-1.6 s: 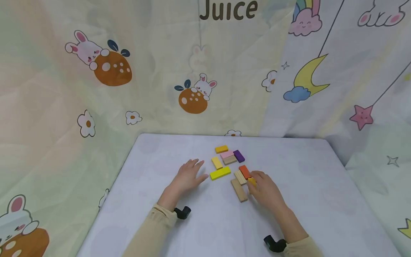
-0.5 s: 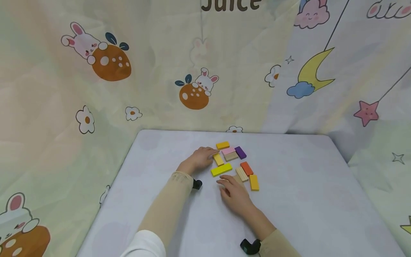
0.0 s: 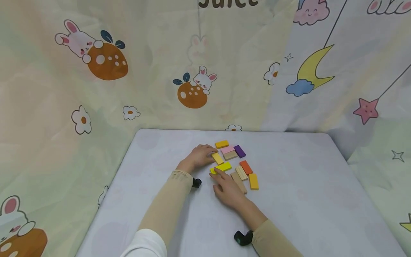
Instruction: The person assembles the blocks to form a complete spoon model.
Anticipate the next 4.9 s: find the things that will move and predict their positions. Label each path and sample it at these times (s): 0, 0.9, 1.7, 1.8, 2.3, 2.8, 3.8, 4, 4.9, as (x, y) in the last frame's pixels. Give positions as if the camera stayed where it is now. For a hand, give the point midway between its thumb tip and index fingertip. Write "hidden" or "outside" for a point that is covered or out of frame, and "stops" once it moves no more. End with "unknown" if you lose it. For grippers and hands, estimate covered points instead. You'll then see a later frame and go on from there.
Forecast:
short pale yellow block: (218, 158) (215, 162) (210, 171) (210, 171) (211, 171) stops
long bright yellow block: (221, 168) (222, 171) (224, 175) (223, 175) (223, 174) (224, 175) (214, 184) stops
long wooden block: (240, 183) (245, 184) (251, 183) stops
left hand: (218, 157) (212, 162) (207, 173) (207, 172) (209, 172) stops
right hand: (212, 181) (220, 186) (226, 186) (227, 182) (225, 177) (225, 177) (214, 187) stops

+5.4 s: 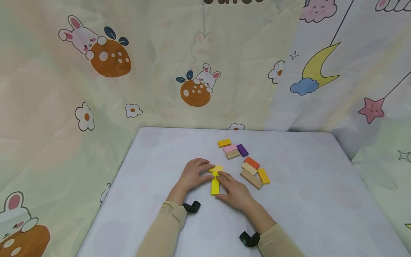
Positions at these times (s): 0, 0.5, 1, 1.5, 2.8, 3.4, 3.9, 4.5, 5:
short light wooden block: (249, 168) (249, 168) (249, 168) (250, 167) (239, 170) (236, 171) (236, 170) (234, 172) (225, 184)
long wooden block: (252, 179) (252, 179) (252, 179) (260, 184) (267, 191) (261, 187) stops
right hand: (216, 188) (225, 177) (229, 173) (235, 175) (241, 171) (235, 172) (236, 173) (234, 174) (225, 186)

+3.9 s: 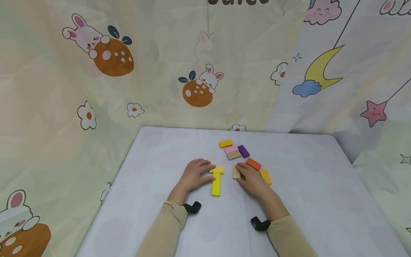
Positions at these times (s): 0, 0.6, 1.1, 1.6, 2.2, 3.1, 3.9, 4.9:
short light wooden block: (237, 171) (236, 173) (226, 184) (217, 200) stops
right hand: (237, 174) (236, 175) (226, 187) (217, 201) (216, 206) (215, 206) (231, 191) (269, 178)

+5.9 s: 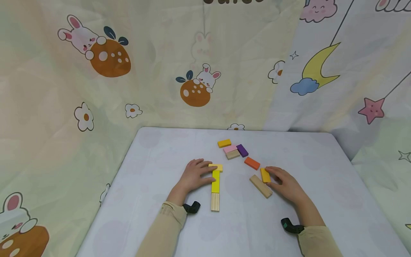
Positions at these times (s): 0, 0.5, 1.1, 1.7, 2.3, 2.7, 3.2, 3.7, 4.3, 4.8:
yellow-orange block: (265, 175) (267, 172) (246, 179) (219, 204) (214, 217) (214, 221) stops
right hand: (267, 176) (269, 174) (248, 183) (221, 207) (215, 220) (213, 224) (213, 225) (212, 227) (212, 228) (219, 213)

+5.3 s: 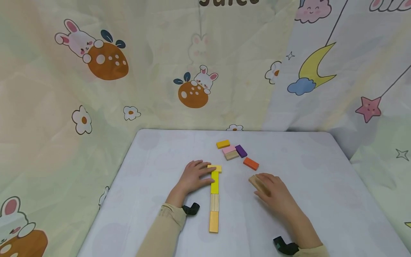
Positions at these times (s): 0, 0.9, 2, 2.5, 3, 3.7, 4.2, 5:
long wooden block: (259, 186) (259, 186) (241, 168) (226, 162) (218, 161) stops
right hand: (257, 186) (262, 188) (245, 169) (230, 161) (221, 161) (221, 163) (227, 163) (258, 162)

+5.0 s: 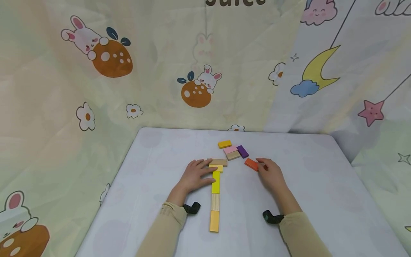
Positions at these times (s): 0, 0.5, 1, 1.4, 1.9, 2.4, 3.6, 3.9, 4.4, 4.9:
red-orange block: (252, 164) (251, 166) (249, 167) (249, 166) (249, 166) (249, 166) (219, 154) (218, 155) (219, 153) (220, 151)
right hand: (260, 163) (260, 167) (255, 169) (253, 167) (252, 167) (251, 167) (223, 155) stops

